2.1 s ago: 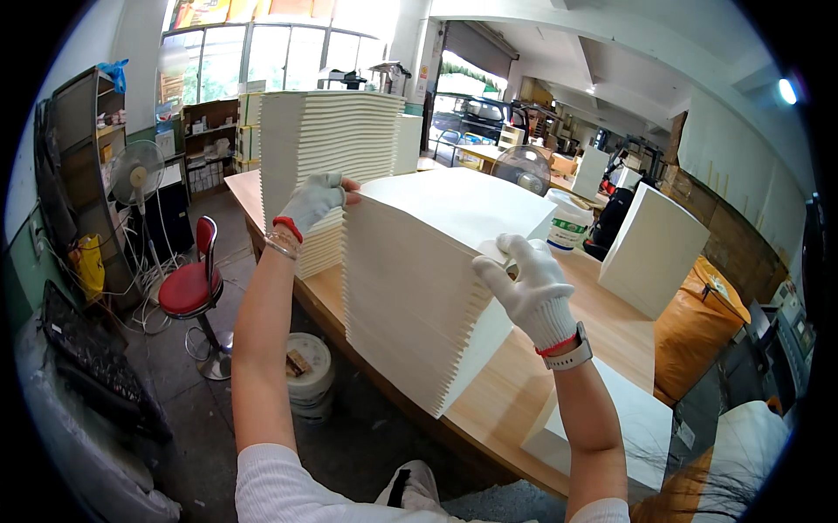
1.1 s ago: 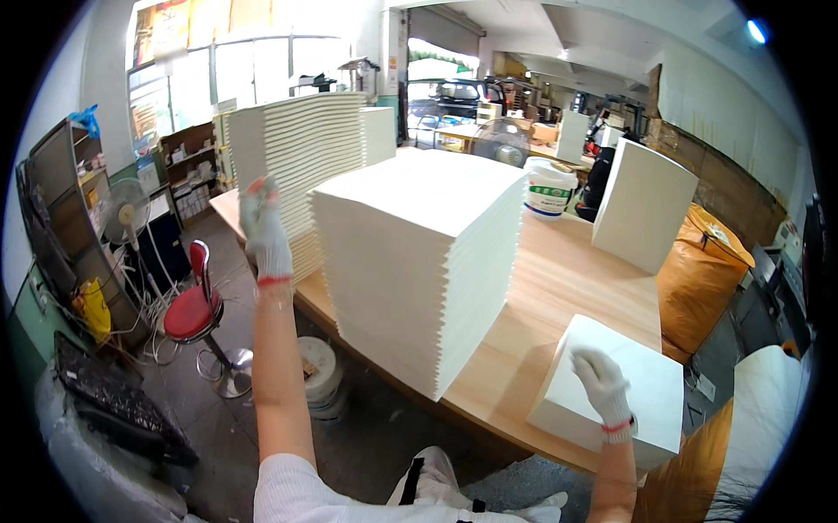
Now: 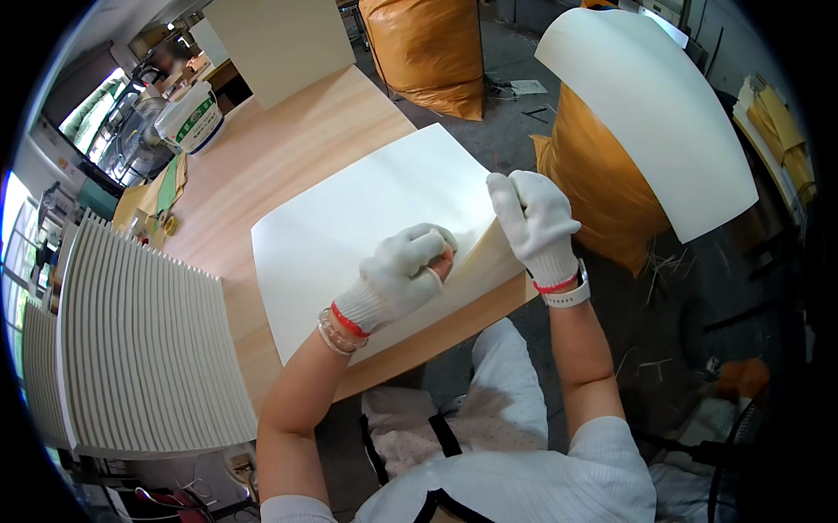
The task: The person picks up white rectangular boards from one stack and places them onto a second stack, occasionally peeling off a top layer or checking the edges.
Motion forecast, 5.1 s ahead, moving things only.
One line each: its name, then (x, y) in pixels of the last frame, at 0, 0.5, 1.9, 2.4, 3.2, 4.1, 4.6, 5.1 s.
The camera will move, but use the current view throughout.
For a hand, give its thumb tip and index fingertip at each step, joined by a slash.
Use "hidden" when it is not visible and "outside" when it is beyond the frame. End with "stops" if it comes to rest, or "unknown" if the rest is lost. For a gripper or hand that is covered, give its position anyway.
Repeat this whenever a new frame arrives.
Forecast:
bundle of white sheets: (364, 233) (364, 229) (365, 229) (365, 228) (364, 229) (365, 229) (366, 231) (344, 237)
left hand: (441, 270)/(437, 266) (443, 282)/(449, 248) (454, 273)/(460, 240) (455, 273)/(459, 242) (454, 275)/(460, 247) (452, 273)/(459, 244) (449, 270)/(457, 243) (441, 243)/(449, 209)
right hand: (490, 195)/(494, 188) (500, 194)/(499, 183) (499, 189)/(507, 200) (499, 191)/(502, 196) (500, 189)/(509, 203) (500, 191)/(508, 202) (505, 195)/(506, 196) (456, 259)/(452, 242)

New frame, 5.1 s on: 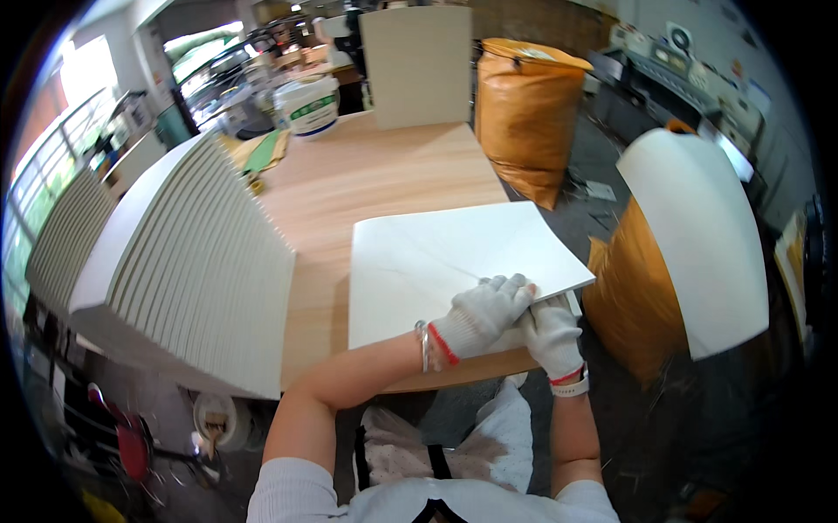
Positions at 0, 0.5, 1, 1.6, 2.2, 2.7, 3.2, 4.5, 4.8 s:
bundle of white sheets: (452, 261) (295, 187) (237, 20) (124, 107) (144, 219) (141, 224) (138, 198) stops
bundle of white sheets: hidden (440, 297) (440, 297) (440, 297) (440, 297) (440, 297) (440, 297) (480, 261) (482, 261)
left hand: (520, 294)/(536, 271) (258, 209)/(246, 196) (220, 87)/(187, 48) (135, 95)/(137, 68) (92, 283)/(97, 271) (93, 289)/(95, 280) (83, 312)/(76, 304) (509, 316)/(508, 310) (512, 326)/(518, 298)
right hand: (523, 312)/(524, 298) (367, 358)/(369, 342) (329, 280)/(341, 227) (146, 146)/(158, 132) (124, 284)/(151, 262) (128, 276)/(144, 267) (195, 278)/(197, 256) (568, 278)/(572, 262) (572, 278)/(574, 263)

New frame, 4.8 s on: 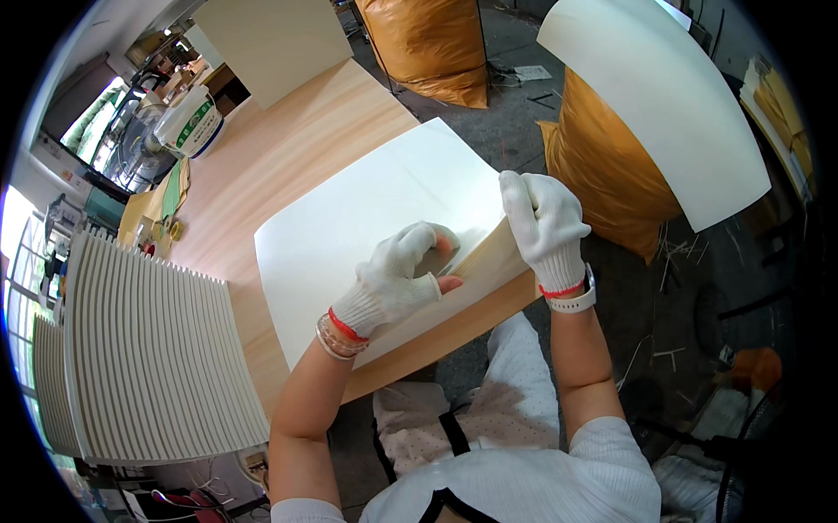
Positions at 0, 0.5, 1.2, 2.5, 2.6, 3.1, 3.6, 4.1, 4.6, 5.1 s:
bundle of white sheets: (367, 231) (361, 232) (362, 233) (366, 232) (363, 233) (365, 232) (366, 233) (366, 232) (361, 227) (274, 191)
left hand: (452, 282)/(445, 246) (451, 281)/(462, 249) (446, 276)/(463, 255) (450, 270)/(464, 244) (448, 268)/(466, 247) (451, 272)/(469, 237) (454, 273)/(469, 238) (457, 279)/(461, 248) (447, 275)/(458, 233) (282, 237)/(253, 193)
right hand: (505, 196)/(501, 176) (506, 199)/(504, 175) (506, 195)/(503, 189) (506, 200)/(504, 187) (506, 197)/(503, 187) (508, 193)/(508, 196) (507, 195)/(508, 198) (507, 193)/(505, 195) (480, 258)/(476, 236) (360, 350)/(343, 335)

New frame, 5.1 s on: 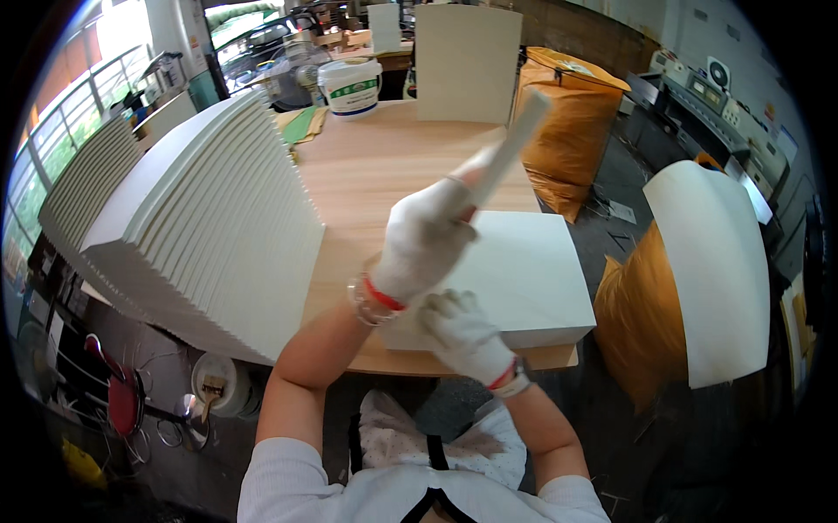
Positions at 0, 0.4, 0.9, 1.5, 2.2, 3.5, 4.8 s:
bundle of white sheets: (478, 190) (322, 148) outside (169, 159) (158, 170) (153, 147) (153, 147)
bundle of white sheets: (511, 268) (511, 268) (511, 268) (511, 268) (511, 268) (479, 259) (506, 254)
left hand: (463, 220)/(466, 181) (274, 144)/(265, 129) unknown
right hand: (430, 336)/(426, 317) (382, 343)/(384, 325) (312, 140)/(327, 94) (179, 139)/(204, 131) (142, 229)/(170, 189) (582, 310)/(588, 315) (584, 285)/(589, 269)

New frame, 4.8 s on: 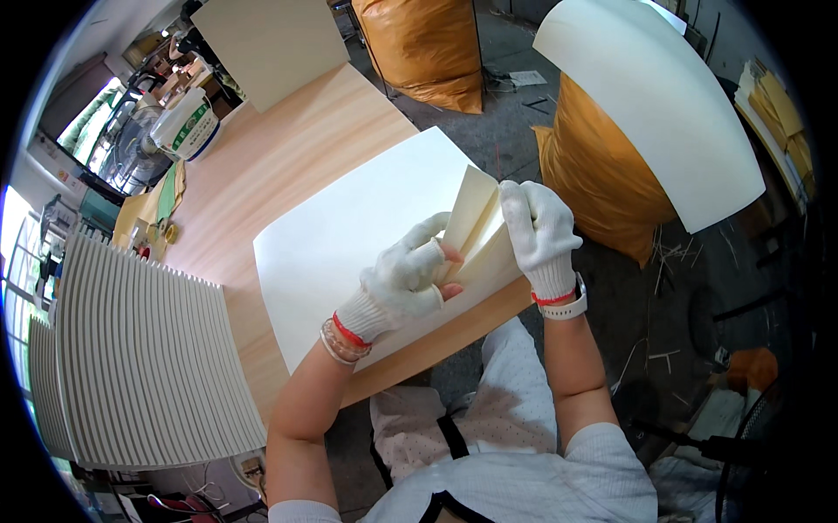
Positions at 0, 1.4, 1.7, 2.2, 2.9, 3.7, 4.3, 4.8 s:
bundle of white sheets: (367, 238) (365, 238) (365, 238) (366, 239) (366, 238) (366, 238) (362, 237) (172, 221)
left hand: (452, 288)/(458, 259) (451, 281)/(465, 255) (450, 280)/(465, 250) (454, 281)/(460, 254) (455, 280)/(463, 250) (459, 282)/(455, 259) (458, 269)/(462, 236) (172, 282)/(140, 258)
right hand: (505, 206)/(501, 184) (503, 198)/(511, 210) (504, 196)/(516, 213) (504, 199)/(508, 208) (507, 200)/(507, 205) (504, 197)/(512, 212) (470, 270)/(462, 251) (321, 383)/(305, 365)

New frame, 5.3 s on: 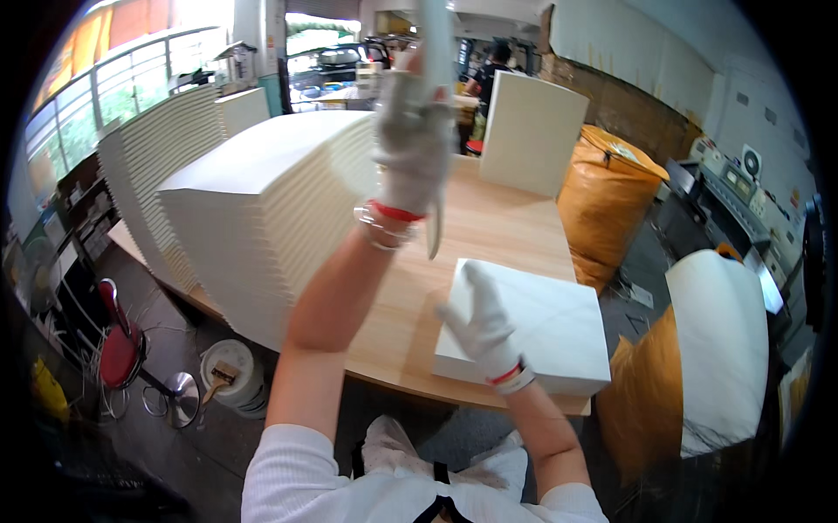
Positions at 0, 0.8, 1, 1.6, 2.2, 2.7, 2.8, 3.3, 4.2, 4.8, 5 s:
bundle of white sheets: (436, 92) (274, 144) (268, 150) (258, 156) (255, 156) (277, 134) stops
bundle of white sheets: (540, 320) (540, 320) (540, 320) (540, 320) (540, 320) (540, 320) (540, 320) (524, 317) stops
left hand: (442, 110)/(427, 54) (200, 115)/(202, 104) (175, 176)/(180, 167) (175, 189)/(176, 182) (165, 185)/(167, 176) (326, 327)/(321, 314) (437, 364)/(443, 356) (556, 367)/(557, 365) (551, 371)/(572, 351) stops
right hand: (439, 308)/(469, 271) (304, 147)/(305, 133) (288, 153)/(312, 153) (258, 189)/(286, 191) (262, 186)/(285, 182) (572, 360)/(574, 354) (594, 369)/(600, 364) (596, 348)/(608, 362) (609, 348)/(611, 341) stops

